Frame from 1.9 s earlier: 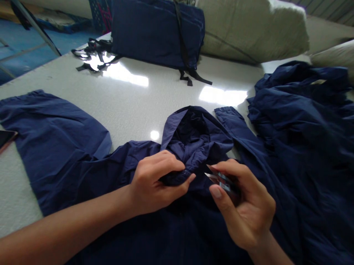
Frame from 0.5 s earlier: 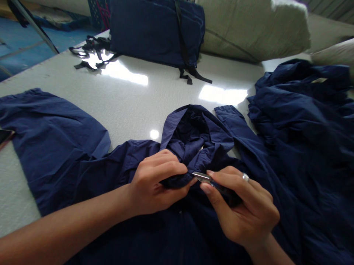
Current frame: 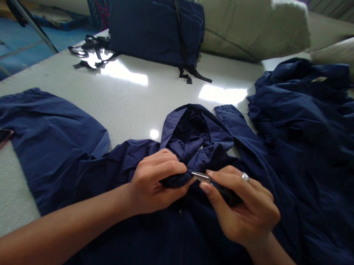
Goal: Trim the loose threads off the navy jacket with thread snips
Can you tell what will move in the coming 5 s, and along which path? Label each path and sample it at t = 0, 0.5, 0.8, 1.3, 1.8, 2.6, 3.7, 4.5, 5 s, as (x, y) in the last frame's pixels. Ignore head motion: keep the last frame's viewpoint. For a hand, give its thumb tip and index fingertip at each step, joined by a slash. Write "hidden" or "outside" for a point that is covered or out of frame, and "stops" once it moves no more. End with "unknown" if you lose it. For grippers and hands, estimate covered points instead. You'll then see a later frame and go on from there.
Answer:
navy hooded jacket: (178, 212) (178, 212) (178, 212) (178, 212) (178, 211) (178, 211) (178, 211) (181, 222) (183, 229)
metal thread snips: (212, 182) (212, 182) (213, 182) (213, 182) (212, 183) (212, 183) (242, 178) (237, 196) (236, 227)
left hand: (193, 181)/(191, 180) (194, 180)/(192, 179) (193, 179)/(192, 180) (193, 180)/(192, 179) (194, 179)/(191, 178) (193, 179)/(192, 180) (187, 175)/(195, 183) (181, 172)/(173, 184) (198, 201)/(187, 181)
right hand: (206, 179)/(206, 181) (206, 179)/(207, 181) (209, 179)/(209, 182) (207, 180)/(208, 180) (207, 181)/(208, 180) (208, 180)/(209, 181) (237, 185)/(234, 170) (207, 187)/(210, 192) (213, 193)/(218, 215)

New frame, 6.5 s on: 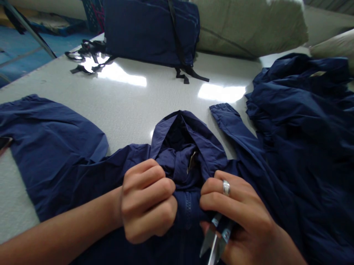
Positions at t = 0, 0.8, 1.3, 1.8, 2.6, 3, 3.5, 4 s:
navy hooded jacket: (185, 232) (178, 193) (178, 201) (184, 193) (195, 207) (197, 215) (204, 216) (208, 221)
metal thread snips: (218, 237) (225, 166) (230, 154) (236, 142) (244, 139) (261, 140) (280, 140) (273, 140)
left hand: (173, 204)/(168, 211) (171, 150)/(169, 145) (178, 154)/(163, 142) (179, 143)/(187, 133) (211, 175)/(209, 174) (214, 179)/(221, 169) (201, 179)/(221, 163) (211, 190)/(221, 169)
right hand: (210, 217)/(203, 217) (212, 159)/(214, 143) (220, 151)/(218, 147) (214, 138)/(215, 142) (230, 136)/(234, 141) (251, 130)/(256, 144) (273, 124)/(270, 140) (269, 126)/(264, 144)

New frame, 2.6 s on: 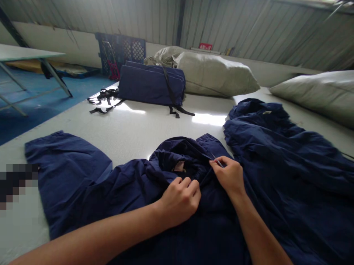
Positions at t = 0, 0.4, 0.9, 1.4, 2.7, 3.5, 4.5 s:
navy hooded jacket: (185, 225) (185, 229) (191, 230) (194, 234) (179, 222) (177, 223) (179, 228)
metal thread snips: (219, 162) (227, 163) (238, 162) (233, 163) (215, 175) (220, 166) (224, 164)
left hand: (196, 193)/(196, 193) (199, 196)/(204, 188) (190, 198)/(205, 182) (198, 208)/(205, 188) (195, 160)/(193, 162) (196, 163)/(193, 166) (199, 186)/(205, 185)
right hand: (209, 160)/(213, 164) (219, 155)/(226, 166) (232, 151)/(234, 163) (229, 152)/(230, 166) (200, 172)/(207, 177) (206, 166)/(212, 170) (214, 160)/(220, 163)

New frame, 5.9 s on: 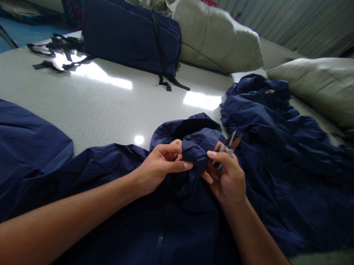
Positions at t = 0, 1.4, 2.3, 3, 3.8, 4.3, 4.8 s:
metal thread snips: (226, 150) (221, 155) (215, 163) (220, 150) (224, 151) (228, 152) (218, 157)
left hand: (197, 166)/(188, 167) (200, 168)/(183, 172) (195, 151)/(180, 163) (196, 172)/(185, 166) (196, 154)/(186, 166) (196, 152)/(189, 153) (199, 171)/(188, 172)
right hand: (206, 151)/(217, 161) (201, 157)/(198, 161) (196, 166)/(195, 169) (198, 144)/(208, 153) (198, 152)/(205, 161) (210, 162)/(214, 165) (192, 158)/(202, 157)

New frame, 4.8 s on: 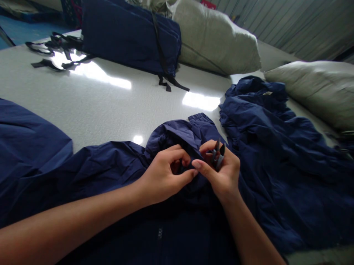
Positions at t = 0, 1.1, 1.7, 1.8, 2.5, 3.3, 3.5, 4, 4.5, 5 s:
navy hooded jacket: (161, 229) (162, 228) (161, 228) (161, 229) (161, 226) (158, 230) (158, 227) (152, 248) (152, 250) (147, 252)
metal thread snips: (217, 157) (218, 144) (230, 144) (231, 144) (243, 141) (250, 144) (249, 145) (182, 201) (178, 182) (176, 212)
left hand: (199, 171)/(188, 171) (180, 144)/(183, 129) (182, 140)/(177, 148) (182, 140)/(177, 149) (176, 133)/(174, 133) (152, 145)/(152, 140) (146, 143)/(142, 136) (141, 148)/(136, 151) (129, 149)/(124, 165) (126, 145)/(129, 157)
right hand: (192, 158)/(201, 156) (206, 148)/(206, 155) (217, 144)/(216, 150) (217, 145)/(216, 150) (231, 141)/(228, 145) (237, 141)/(232, 147) (228, 140)/(227, 144) (177, 180)/(161, 167) (173, 171)/(164, 151) (165, 189)/(159, 174)

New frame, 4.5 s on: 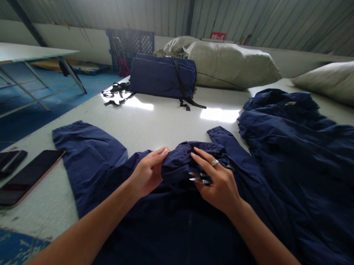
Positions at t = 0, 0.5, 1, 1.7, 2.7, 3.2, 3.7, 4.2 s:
navy hooded jacket: (188, 217) (185, 215) (185, 213) (182, 209) (183, 208) (183, 206) (185, 209) (186, 211)
metal thread snips: (202, 179) (202, 196) (208, 184) (202, 196) (209, 189) (207, 180) (208, 189) (209, 185)
left hand: (172, 150)/(167, 161) (169, 148)/(169, 157) (174, 157)/(171, 158) (170, 157)/(166, 155) (175, 169)/(173, 158) (184, 177)/(180, 164) (189, 184)/(190, 172) (189, 185)/(186, 181)
right hand: (197, 171)/(190, 155) (193, 183)/(189, 168) (204, 174)/(196, 171) (199, 185)/(193, 188) (195, 198)/(191, 186) (196, 183)/(194, 174) (190, 186)/(190, 179) (194, 182)/(193, 186)

